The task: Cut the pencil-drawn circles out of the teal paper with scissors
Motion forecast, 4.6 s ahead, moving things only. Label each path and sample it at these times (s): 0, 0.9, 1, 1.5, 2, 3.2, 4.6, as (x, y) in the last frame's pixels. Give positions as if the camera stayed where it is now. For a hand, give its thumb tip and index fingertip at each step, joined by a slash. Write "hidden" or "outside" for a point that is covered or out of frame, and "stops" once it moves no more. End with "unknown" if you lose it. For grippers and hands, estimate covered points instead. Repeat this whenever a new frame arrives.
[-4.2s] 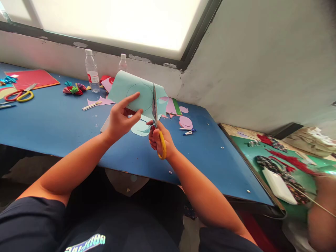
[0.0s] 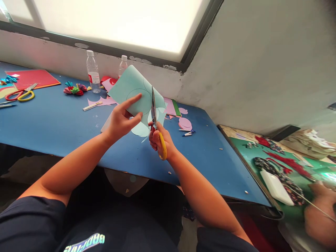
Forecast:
left hand: (140, 116)/(143, 96) (138, 115)/(140, 94) (139, 115)/(139, 94) (139, 113)/(139, 93) (134, 113)/(138, 92) (138, 111)/(140, 98) (139, 113)/(140, 96)

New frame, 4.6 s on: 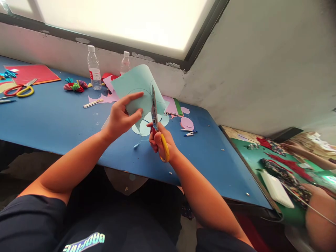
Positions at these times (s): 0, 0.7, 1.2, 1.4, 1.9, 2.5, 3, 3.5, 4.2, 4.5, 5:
teal paper sheet with pencil circles: (140, 89) (139, 89) (140, 89) (140, 89) (142, 89) (144, 90) (146, 91) stops

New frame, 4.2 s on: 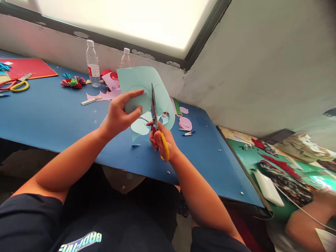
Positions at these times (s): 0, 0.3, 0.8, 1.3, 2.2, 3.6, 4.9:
teal paper sheet with pencil circles: (148, 90) (148, 91) (148, 89) (148, 89) (153, 93) (158, 94) (156, 92)

